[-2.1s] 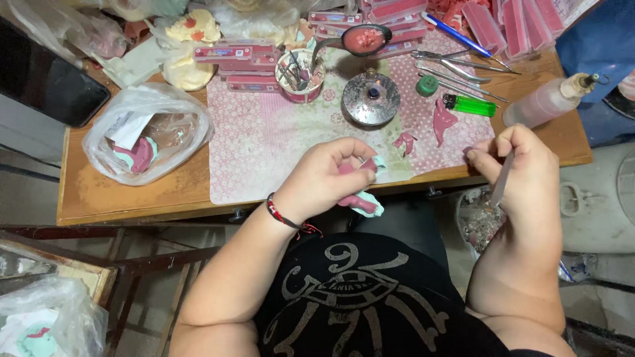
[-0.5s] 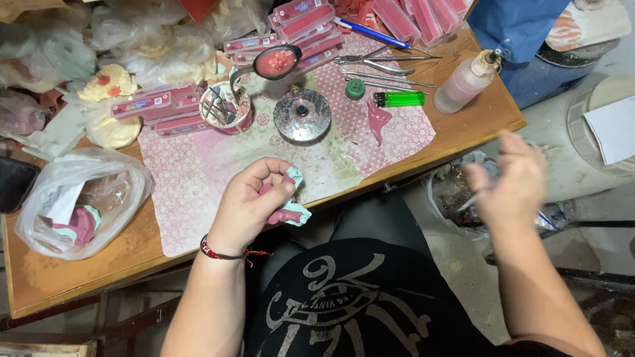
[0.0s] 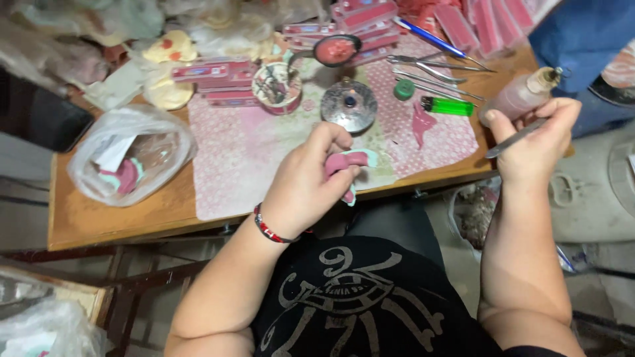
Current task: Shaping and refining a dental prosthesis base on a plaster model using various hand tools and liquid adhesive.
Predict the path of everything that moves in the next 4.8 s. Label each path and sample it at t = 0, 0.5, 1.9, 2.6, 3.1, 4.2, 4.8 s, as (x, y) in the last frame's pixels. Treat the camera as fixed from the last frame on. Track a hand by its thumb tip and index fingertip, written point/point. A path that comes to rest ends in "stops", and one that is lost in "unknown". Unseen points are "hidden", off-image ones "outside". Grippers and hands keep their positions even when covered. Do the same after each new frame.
mint green dental model with pink wax: (350, 169) (359, 154) (339, 165) (344, 182) (344, 187) (342, 184) (340, 182)
metal scalpel: (517, 138) (416, 224) (531, 136) (433, 207) (423, 227) (412, 221) (416, 231)
translucent squeeze bottle alcohol torch: (519, 97) (389, 184) (535, 98) (523, 104) stops
left hand: (349, 170)/(345, 147) (343, 160)/(339, 137) (355, 170)/(350, 153) (359, 189)/(357, 167) (360, 195)/(359, 176) (358, 190)/(356, 170) (353, 186)/(351, 166)
right hand: (489, 111)/(541, 113) (377, 210)/(422, 195) (510, 112)/(557, 116) (388, 200)/(397, 180) (367, 203)/(387, 213) (365, 194)/(380, 205) (368, 199)/(379, 209)

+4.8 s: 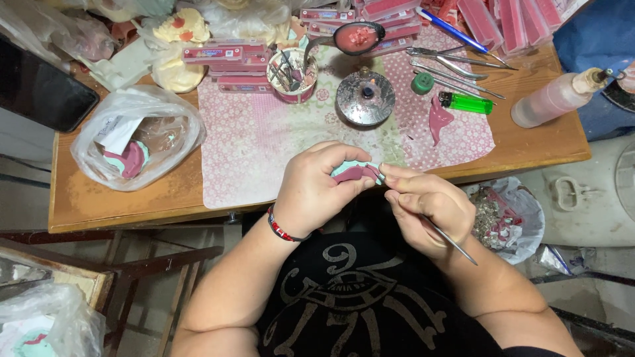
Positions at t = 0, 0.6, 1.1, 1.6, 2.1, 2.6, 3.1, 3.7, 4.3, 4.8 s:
mint green dental model with pink wax: (356, 174) (351, 177) (340, 167) (346, 187) (347, 190) (347, 192) (343, 178) (318, 154) (343, 165) (361, 157)
metal scalpel: (435, 227) (430, 228) (437, 192) (436, 206) (431, 203) (429, 204) (458, 209) (416, 219) (481, 220) (418, 196)
left hand: (369, 179)/(368, 157) (361, 182)/(361, 163) (354, 176)/(349, 153) (365, 203)/(363, 178) (365, 207)/(364, 183) (364, 206)/(362, 184) (355, 192)/(354, 165) (325, 159)/(324, 141) (343, 172)/(356, 148) (368, 156)/(347, 114)
right hand: (386, 192)/(396, 203) (380, 196)/(391, 205) (393, 171)/(403, 177) (376, 206)/(396, 206) (371, 205)/(390, 202) (372, 201)/(389, 203) (415, 184)/(437, 193) (390, 191)/(403, 194) (454, 182)/(473, 203) (364, 170)/(398, 169)

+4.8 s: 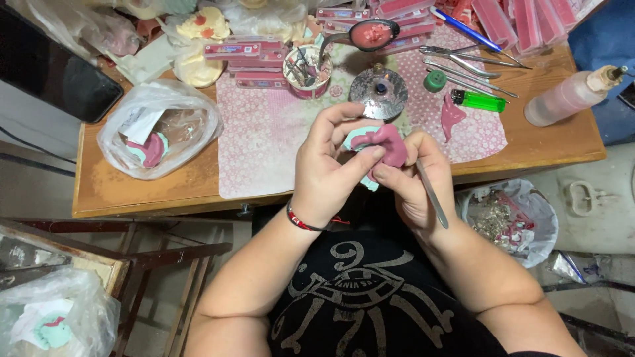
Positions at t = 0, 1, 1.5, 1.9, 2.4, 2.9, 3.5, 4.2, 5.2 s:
mint green dental model with pink wax: (373, 151) (367, 148) (369, 138) (364, 133) (364, 132) (356, 129) (354, 130) (362, 145) (372, 161)
metal scalpel: (430, 190) (552, 153) (434, 207) (424, 207) (424, 204) (428, 212) (423, 215) (486, 192) (477, 207)
translucent squeeze bottle alcohol torch: (570, 97) (556, 108) (410, 165) (396, 163) (397, 157) (399, 165) (395, 167) (467, 141) (550, 105)
left hand: (381, 149)/(361, 108) (366, 149)/(373, 121) (343, 156)/(370, 108) (351, 149)/(362, 105) (348, 145)/(360, 104) (339, 139)/(355, 105) (334, 140)/(352, 105) (368, 148)/(369, 121) (368, 157)/(376, 139)
right hand: (376, 165)/(410, 164) (531, 120)/(578, 130) (393, 190)/(440, 181) (383, 188)/(430, 180) (386, 180)/(429, 178) (390, 184)/(430, 189) (386, 187)/(427, 190) (449, 156)/(495, 161) (450, 196)/(454, 172)

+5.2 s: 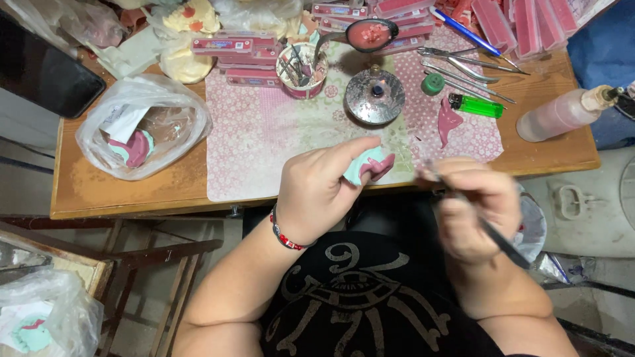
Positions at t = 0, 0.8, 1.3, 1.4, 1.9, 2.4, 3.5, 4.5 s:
mint green dental model with pink wax: (370, 167) (360, 155) (359, 158) (357, 158) (355, 160) (354, 172) (358, 175) (356, 165)
metal scalpel: (478, 218) (423, 215) (405, 221) (409, 219) (427, 213) (440, 203) (438, 204) (429, 203)
left hand: (366, 162)/(375, 144) (334, 172)/(360, 133) (334, 153)/(354, 131) (336, 158)/(355, 134) (353, 162)/(359, 142) (362, 170)/(368, 151) (371, 166)/(370, 149) (372, 155)/(361, 139)
right hand: (450, 206)/(455, 181) (378, 187)/(397, 192) (365, 178)/(375, 193) (366, 182)/(378, 194) (376, 182)/(391, 191) (382, 182)/(399, 188) (386, 181)/(402, 190) (382, 173)/(399, 185)

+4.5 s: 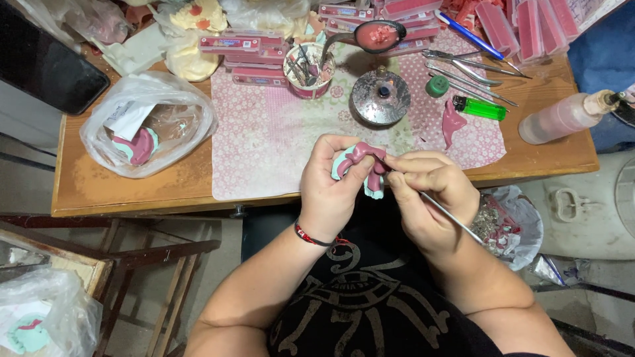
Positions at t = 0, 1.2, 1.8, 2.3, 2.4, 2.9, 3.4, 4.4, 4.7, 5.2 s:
mint green dental model with pink wax: (361, 166) (345, 156) (338, 151) (337, 149) (336, 150) (336, 148) (336, 149) (351, 172) (338, 169) (285, 173)
metal scalpel: (435, 203) (413, 207) (401, 209) (399, 208) (398, 207) (396, 206) (417, 206) (464, 195) (529, 203) (547, 212)
curved pink wax offcut: hidden hidden hidden hidden hidden hidden hidden (382, 151) (470, 150) (492, 162)
left hand: (377, 156)/(366, 140) (352, 147)/(341, 134) (346, 141)/(336, 131) (344, 139)/(333, 130) (343, 138)/(332, 130) (344, 137)/(333, 129) (343, 139)/(334, 133) (361, 163)/(359, 144) (350, 163)/(346, 145) (297, 165)/(290, 149)
right hand: (387, 173)/(404, 185) (378, 172)/(389, 184) (365, 173)/(377, 186) (363, 173)/(374, 184) (362, 173)/(373, 184) (361, 172)/(371, 181) (366, 176)/(374, 185) (389, 160)/(440, 162) (472, 160)/(511, 167) (507, 169)/(539, 183)

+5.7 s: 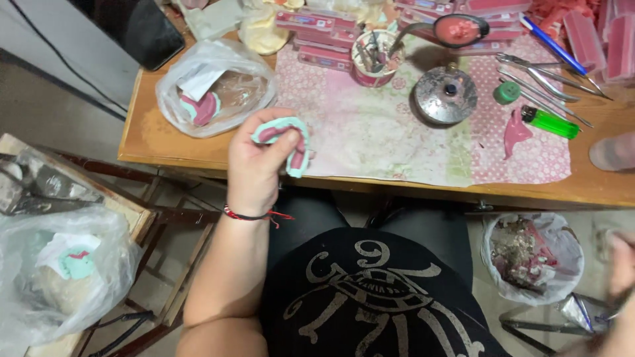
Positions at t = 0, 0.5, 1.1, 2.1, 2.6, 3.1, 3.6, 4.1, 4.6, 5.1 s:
mint green dental model with pink wax: (284, 141) (294, 137) (298, 141) (401, 145) (418, 142) (418, 144) (413, 142) (409, 178) (421, 173) (431, 161)
metal scalpel: (620, 300) (364, 207) (498, 239) (627, 192) (465, 223) (469, 220) (492, 232) outside (577, 215) (485, 232)
translucent squeeze bottle alcohol torch: (614, 153) (614, 153) (614, 153) outside (467, 167) (462, 165) (483, 177) outside outside outside
left hand: (298, 132)/(291, 112) (307, 129)/(301, 112) (313, 135)/(307, 117) (403, 144)/(410, 118) (402, 132)/(416, 113) (403, 140)/(416, 114) (415, 147)/(414, 115) (414, 183)/(430, 158) (420, 175)/(424, 157) (433, 163)/(437, 145)
right hand: (580, 249)/(593, 262) (337, 221)/(363, 172) (467, 219)/(513, 214) (611, 152)/outside (427, 207)/(481, 197) (431, 200)/(482, 198) (457, 205)/(504, 203) (627, 157)/outside outside (454, 199)/(473, 191)

